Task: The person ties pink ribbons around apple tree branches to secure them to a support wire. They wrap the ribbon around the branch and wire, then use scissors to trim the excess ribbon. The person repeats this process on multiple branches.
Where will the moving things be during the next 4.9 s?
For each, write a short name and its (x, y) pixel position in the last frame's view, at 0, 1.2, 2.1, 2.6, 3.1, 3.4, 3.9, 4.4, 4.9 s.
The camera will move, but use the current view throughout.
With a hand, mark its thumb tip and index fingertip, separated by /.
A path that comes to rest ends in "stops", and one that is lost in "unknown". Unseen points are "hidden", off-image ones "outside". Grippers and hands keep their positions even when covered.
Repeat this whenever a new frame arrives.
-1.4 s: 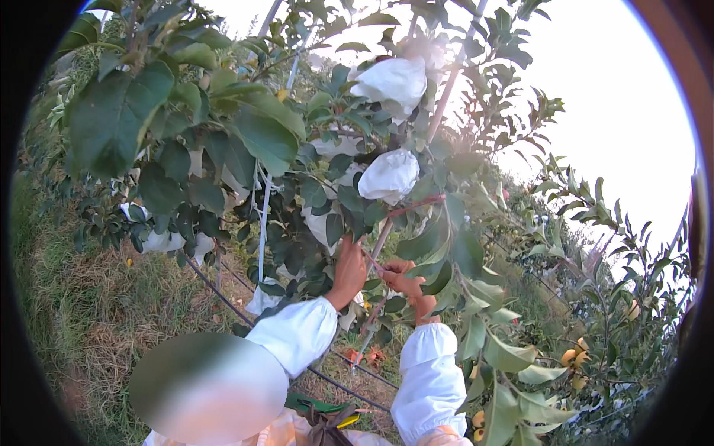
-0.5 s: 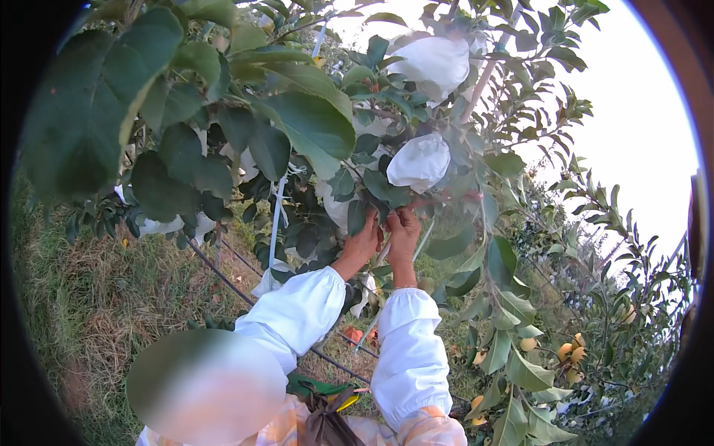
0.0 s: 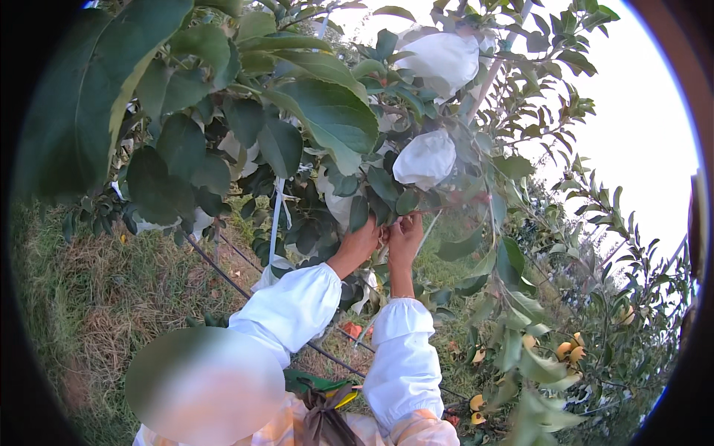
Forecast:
pink ribbon: (390, 223) (404, 222) (411, 211) (407, 222) (398, 226) (398, 224) (415, 208) (417, 215) (409, 223)
left hand: (381, 226)/(380, 226) (371, 247)/(379, 241) (366, 246)/(369, 244) (380, 254)/(384, 252) (384, 261)/(387, 231) (376, 257)/(385, 230) (381, 232)/(380, 223) stops
right hand: (397, 217)/(395, 217) (395, 242)/(397, 240) (404, 208)/(399, 215) (379, 231)/(375, 235) (391, 256)/(391, 254) (402, 259)/(401, 255) (401, 220)/(402, 214) (389, 222)/(389, 216) (390, 232)/(387, 232)

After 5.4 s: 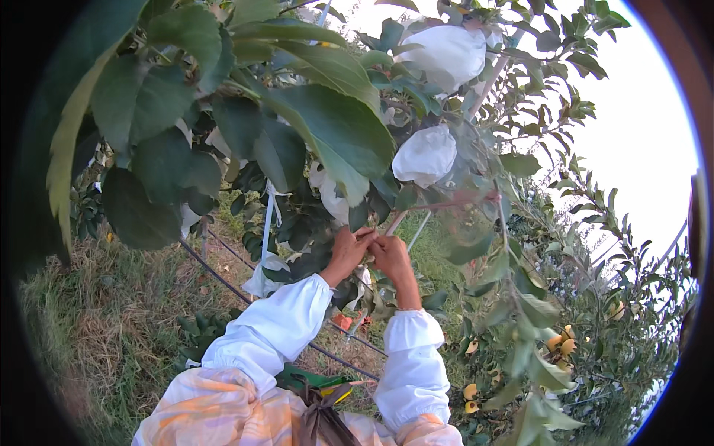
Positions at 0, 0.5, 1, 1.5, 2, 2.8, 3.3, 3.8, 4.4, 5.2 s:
pink ribbon: (399, 214) (398, 217) (382, 233) (382, 233) (382, 233) (382, 233) (382, 233) (382, 233) hidden hidden
pink ribbon: (359, 382) (359, 382) (359, 382) (340, 423) outside outside outside outside outside outside
left hand: (371, 233)/(369, 233) (349, 234)/(345, 242) (343, 310)/(355, 300) (292, 398)/(302, 394) outside/(311, 439) outside outside outside outside outside
right hand: (375, 241)/(377, 245) (405, 198)/(398, 205) (435, 313)/(428, 302) (375, 410)/(365, 405) outside outside outside outside outside outside

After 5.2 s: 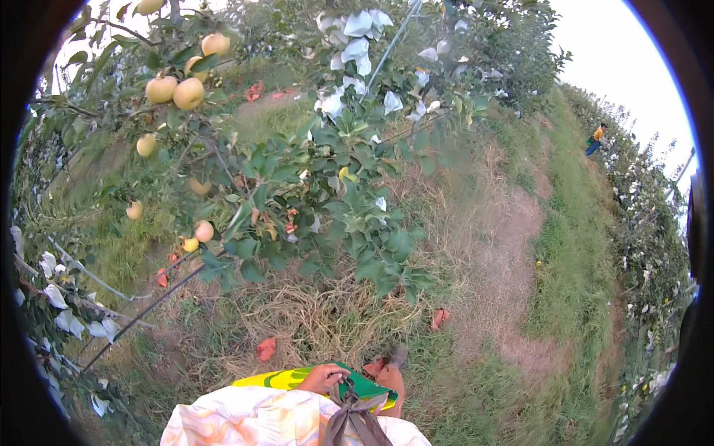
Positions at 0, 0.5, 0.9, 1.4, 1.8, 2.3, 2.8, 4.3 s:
pink ribbon: (439, 376) (470, 339) (465, 290) (442, 169) (395, 109) (331, 109) (350, 125) (354, 142)
leafy apple branch: hidden hidden hidden (331, 3) (331, 3) (302, 11) (287, 56) (282, 63)
left hand: (340, 376)/(349, 373) (423, 318)/(427, 302) (374, 281)/(371, 260) (336, 303)/(335, 292) (312, 305)/(311, 300) (319, 300)/(317, 294) (313, 93)/(313, 84) (280, 82)/(280, 69)
right hand: (410, 416)/(404, 417) (470, 347)/(465, 352) (467, 299)/(462, 302) (441, 134)/(433, 142) (406, 25)/(397, 24) (305, 31)/(304, 28) (307, 73)/(304, 63) (332, 110)/(326, 112)

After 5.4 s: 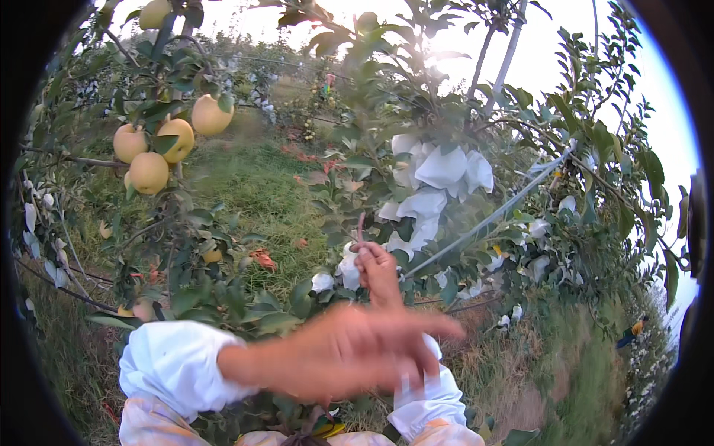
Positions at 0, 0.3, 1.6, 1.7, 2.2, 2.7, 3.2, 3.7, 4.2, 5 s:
pink ribbon: (360, 232) (334, 347) (380, 316) (374, 298) (371, 267) (370, 261) (353, 267) (371, 273) (351, 277) (351, 260)
leafy apple branch: (357, 128) (357, 128) (366, 124) (365, 129) (350, 137) (342, 138) (356, 154) (356, 154) (356, 154) (362, 141)
left hand: (420, 364)/(453, 339) outside/(518, 420) (372, 161)/(371, 157) (369, 166)/(370, 163) (357, 184)/(360, 176) (355, 188)/(356, 182) (357, 217)/(355, 214) (344, 245)/(346, 250) (358, 214)/(361, 214) (370, 192)/(369, 190)
right hand: (368, 248)/(361, 247) (349, 271)/(341, 270) (379, 244)/(375, 239) (378, 224)/(373, 220) (375, 179)/(373, 181) (371, 207)/(368, 204) (365, 213)/(357, 216) (383, 220)/(373, 223) (363, 227)/(356, 231) (387, 198)/(380, 194)

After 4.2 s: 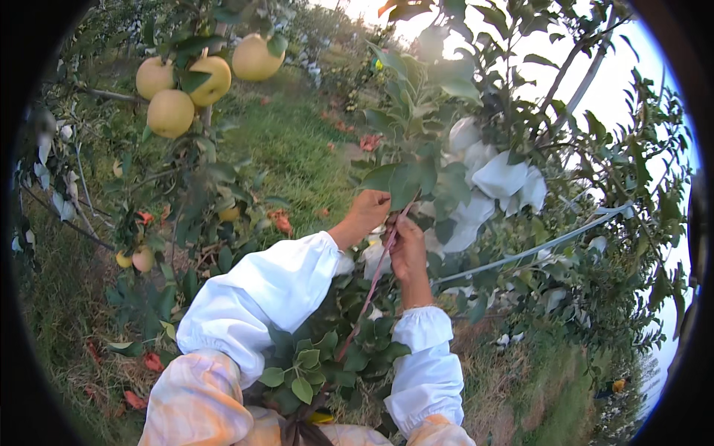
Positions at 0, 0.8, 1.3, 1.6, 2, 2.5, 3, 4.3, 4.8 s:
pink ribbon: (378, 271) (385, 254) (393, 252) (384, 259) (392, 252) (391, 249) (390, 253) (393, 263) (357, 241)
leafy apple branch: (417, 145) (436, 129) (431, 120) (425, 119) (438, 125) (431, 120) (435, 122) (438, 136) (423, 131)
left hand: (403, 206)/(405, 206) (421, 185)/(420, 182) (422, 182)/(423, 181) (415, 178)/(413, 174) (414, 173)/(410, 172) (422, 171)/(421, 174) (420, 174)/(422, 173) (429, 178)/(428, 185) (383, 203)/(391, 210)
right hand: (403, 220)/(395, 223) (440, 197)/(433, 190) (427, 176)/(424, 167) (422, 178)/(420, 171) (429, 176)/(427, 173) (430, 178)/(432, 171) (429, 179)/(432, 176) (402, 226)/(393, 223) (457, 344)/(453, 343)

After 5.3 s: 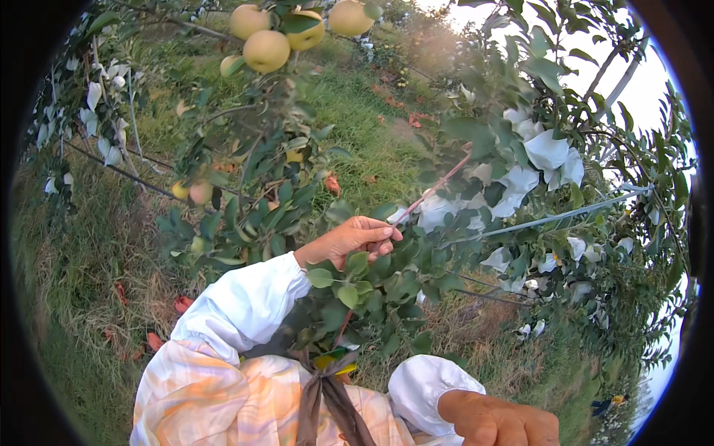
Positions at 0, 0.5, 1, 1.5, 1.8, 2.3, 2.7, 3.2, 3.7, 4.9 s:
pink ribbon: (399, 221) (375, 264) (345, 278) (341, 265) (368, 255) (378, 248) (381, 254) (369, 267) (397, 255) (326, 421)
leafy apple branch: (480, 117) (480, 139) (482, 162) (494, 130) (494, 138) (490, 143) (496, 139) (481, 133) (495, 127) hidden
left hand: (391, 231)/(400, 238) (351, 300)/(365, 296) (325, 307)/(338, 302) (326, 277)/(333, 281) (327, 281)/(331, 279) (324, 276)/(330, 273) (336, 284)/(340, 278) (301, 314)/(311, 316) (293, 361)/(298, 365) outside
right hand: outside outside (377, 296)/(384, 273) (419, 315)/(416, 306) (429, 234)/(427, 226) (368, 288)/(361, 279) (365, 285)/(362, 275) (402, 256)/(393, 234) (359, 362)/(369, 342) outside

